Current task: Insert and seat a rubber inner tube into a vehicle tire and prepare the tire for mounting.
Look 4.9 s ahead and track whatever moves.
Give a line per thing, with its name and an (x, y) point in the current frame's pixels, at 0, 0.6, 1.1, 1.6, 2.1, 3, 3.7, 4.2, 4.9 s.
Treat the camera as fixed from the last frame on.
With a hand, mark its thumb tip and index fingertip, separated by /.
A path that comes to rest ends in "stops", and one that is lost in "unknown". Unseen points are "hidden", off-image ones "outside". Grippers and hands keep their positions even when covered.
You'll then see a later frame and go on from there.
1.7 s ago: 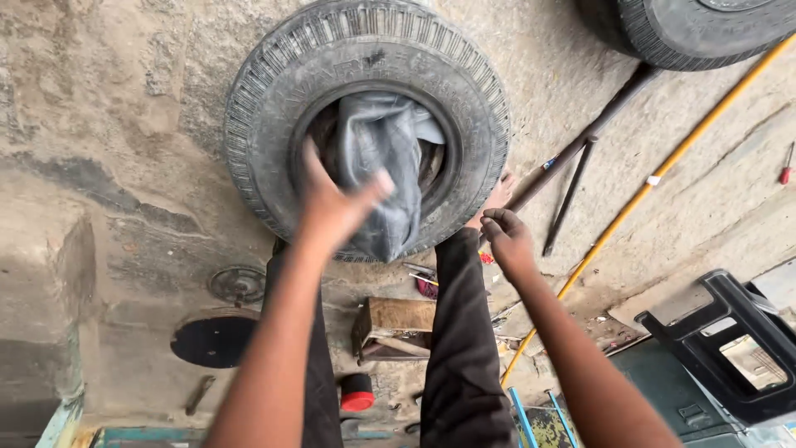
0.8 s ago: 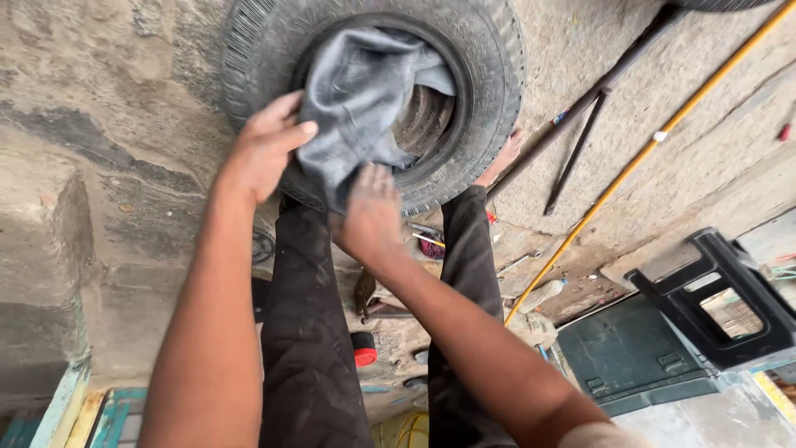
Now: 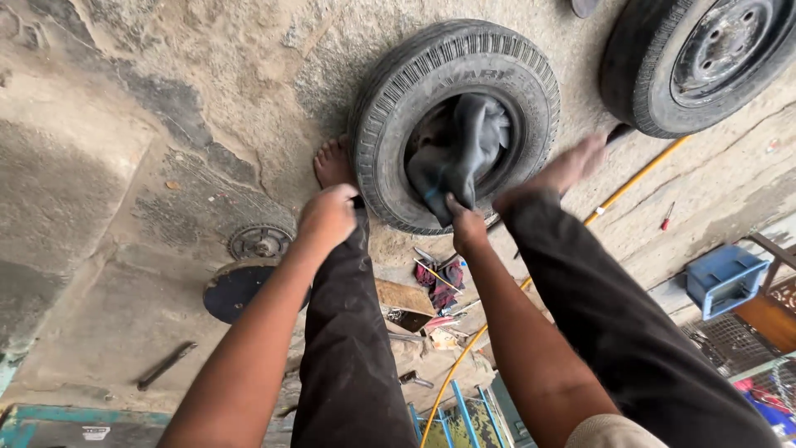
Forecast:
worn grey tire on steel rim: (454, 131) (449, 130) (465, 130) (485, 155) (476, 136) (474, 136) (477, 134) stops
deflated grey rubber inner tube: (460, 152) (451, 150) (456, 142) (471, 163) (473, 151) (463, 147) (454, 152) (487, 135) (470, 128)
left hand: (348, 207)/(354, 197) (398, 195)/(399, 173) (427, 168)/(427, 163) (450, 217)/(446, 220) (439, 212)/(432, 211) (432, 205)/(426, 203) (450, 204)/(446, 198) (431, 195)/(430, 187) (445, 209)/(434, 191)
right hand: (448, 196)/(448, 190) (436, 204)/(447, 188) (447, 185)/(450, 179) (443, 180)/(441, 179) (447, 199)/(453, 202) (459, 184)/(462, 174) (422, 195)/(420, 183) (439, 170)/(451, 182) (427, 144)/(414, 155)

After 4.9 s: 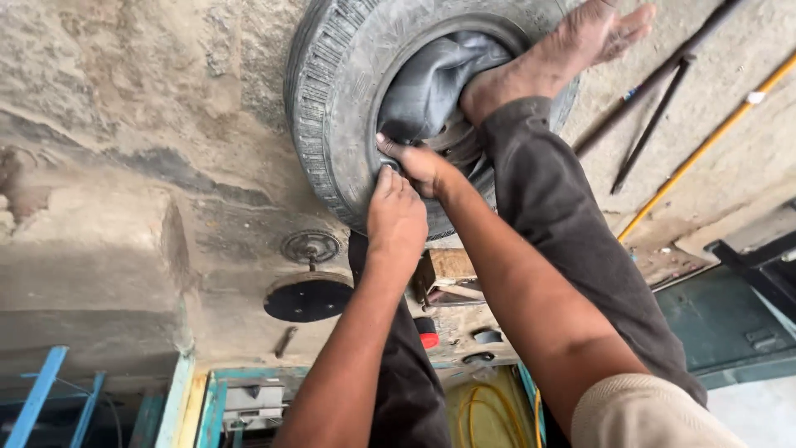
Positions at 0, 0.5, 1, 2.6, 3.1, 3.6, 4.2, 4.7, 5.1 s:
worn grey tire on steel rim: (433, 90) (432, 95) (431, 88) (433, 92) (456, 85) (448, 85) (440, 83) (448, 85) (448, 85)
deflated grey rubber inner tube: (429, 87) (421, 98) (425, 85) (432, 96) (450, 81) (450, 74) (453, 74) (455, 95) (472, 93)
left hand: (417, 200)/(404, 180) (397, 174)/(391, 158) (399, 202)/(401, 160) (409, 168)/(427, 156) (434, 94)/(442, 65) unknown
right hand: (378, 130)/(379, 141) (387, 152)/(390, 156) (390, 146)/(408, 143) (442, 139)/(438, 129) (458, 122)/(458, 125) (415, 92)/(431, 88) (404, 92)/(436, 96) (435, 145)/(437, 136) (456, 172)/(454, 160)

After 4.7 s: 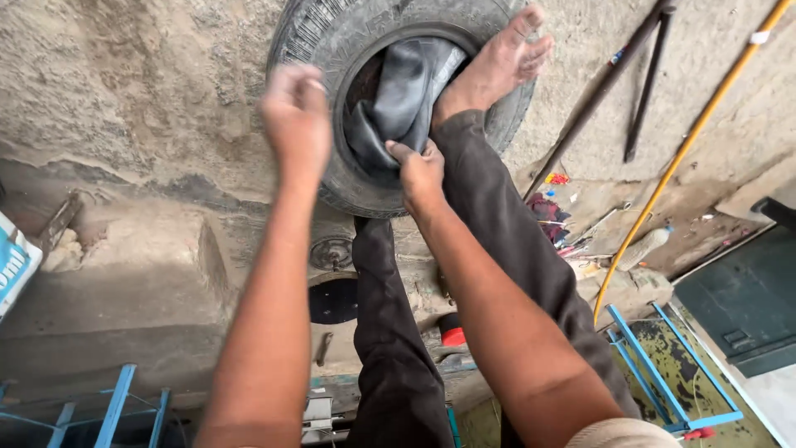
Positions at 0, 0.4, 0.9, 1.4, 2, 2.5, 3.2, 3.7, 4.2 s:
deflated grey rubber inner tube: (400, 97) (421, 92) stops
small dark rubber patch: hidden hidden hidden hidden (461, 176) (515, 257) (490, 269) (377, 242) (284, 146)
left hand: (313, 88)/(315, 74) (393, 121)/(373, 87) (376, 124)/(369, 103) (275, 282)/(278, 283) (353, 263)/(354, 262) (508, 258)/(490, 235) (422, 242)/(422, 225) (373, 309)/(328, 189) (244, 161)/(264, 123)
right hand: (390, 145)/(393, 137) (415, 166)/(417, 155) (502, 186)/(500, 185) (539, 199)/(536, 199) (482, 170)/(506, 151) (542, 265)/(536, 277) (527, 272)/(506, 264) (420, 247)/(402, 232) (288, 164)/(295, 149)

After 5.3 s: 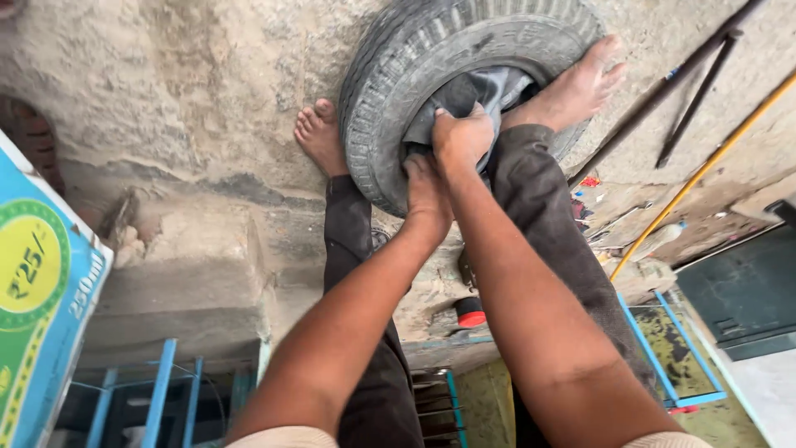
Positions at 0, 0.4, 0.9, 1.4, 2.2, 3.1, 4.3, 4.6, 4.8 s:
worn grey tire on steel rim: (470, 100) (476, 100) (498, 105) (517, 113) (537, 119) (536, 109) stops
small dark rubber patch: (445, 112) (450, 114) (456, 119) (470, 108) (474, 112) (480, 119) (480, 106) stops
left hand: (443, 185)/(432, 161) (432, 177)/(428, 169) (430, 195)/(424, 181) (437, 185)/(436, 170) (450, 173)/(450, 169) (369, 39)/(365, 20) (441, 175)/(461, 110) (452, 176)/(464, 105) (452, 185)/(459, 109)
right hand: (443, 109)/(469, 102) (452, 118)/(458, 102) (464, 121)/(485, 122) (486, 114)/(495, 102) (467, 103)/(478, 93) (491, 135)/(496, 105) (471, 117)/(472, 106) stops

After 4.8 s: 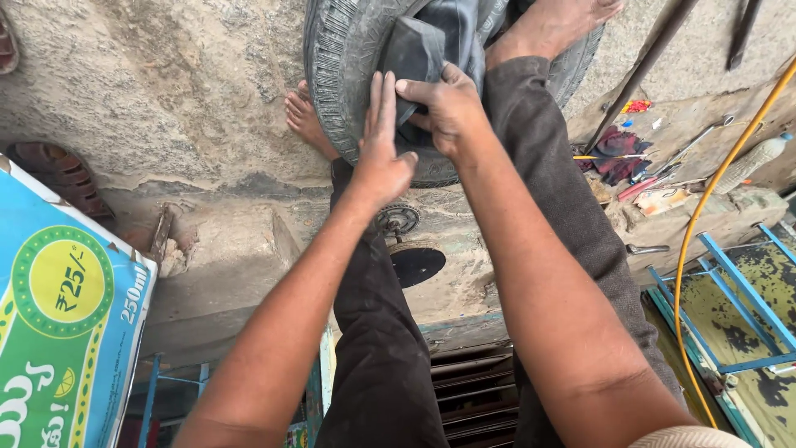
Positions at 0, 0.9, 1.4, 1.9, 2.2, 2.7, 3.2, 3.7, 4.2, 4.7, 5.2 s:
worn grey tire on steel rim: (453, 50) (441, 50) (457, 62) (476, 61) (468, 64) (474, 64) (468, 57) (473, 60) (466, 53) (469, 54) (465, 48)
small dark rubber patch: (410, 60) (402, 80) (410, 76) hidden hidden hidden hidden hidden hidden hidden hidden
left hand: (407, 153)/(387, 70) outside/(313, 9) (300, 4)/(330, 16) outside/(334, 7) outside/(335, 4) outside/(339, 3) outside/(336, 12) (280, 21)/(289, 27) (301, 17)/(319, 25) (296, 16)/(302, 16) (301, 18)/(318, 33)
right hand: (403, 80)/(415, 59) (401, 79)/(409, 65) (396, 71)/(385, 46) (413, 39)/(375, 32) (403, 67)/(390, 37) (396, 69)/(372, 43) (383, 64)/(384, 49) (401, 41)/(371, 51) (403, 41)/(387, 49) (403, 35)/(379, 43) (396, 25)/(382, 35)

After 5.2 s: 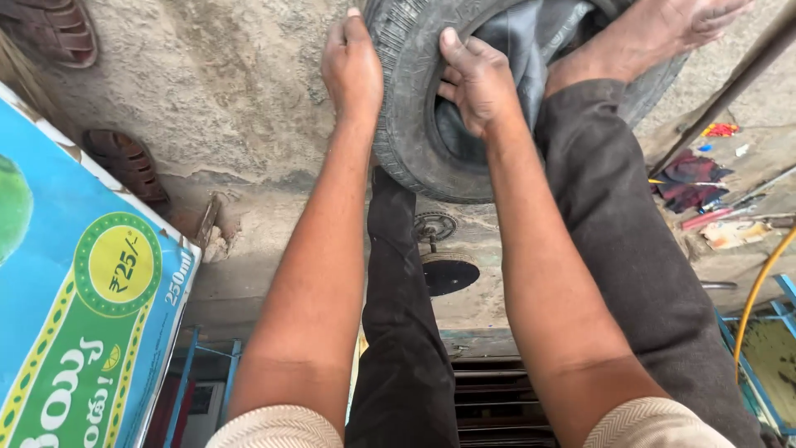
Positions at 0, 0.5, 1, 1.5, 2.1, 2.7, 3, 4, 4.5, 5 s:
worn grey tire on steel rim: (520, 62) (518, 64) (517, 67) (513, 61) (506, 55) (498, 39) (499, 43) (439, 59) (442, 57) (428, 62)
left hand: (353, 25)/(366, 39) (345, 17)/(334, 9) (354, 16)/(361, 17) (351, 20)/(358, 22) (348, 24)/(364, 30) (357, 32)/(363, 35) (363, 48)/(372, 49) (406, 134)/(414, 115) (396, 125)/(397, 102) (387, 142)/(389, 99)
right hand: (449, 36)/(433, 45) (455, 40)/(433, 47) (453, 49)/(431, 46) (443, 70)/(437, 64) (447, 43)/(413, 38) (475, 16)/(417, 5) (441, 32)/(401, 27) (409, 73)/(407, 76) (407, 78)/(406, 82) (400, 75)/(406, 86)

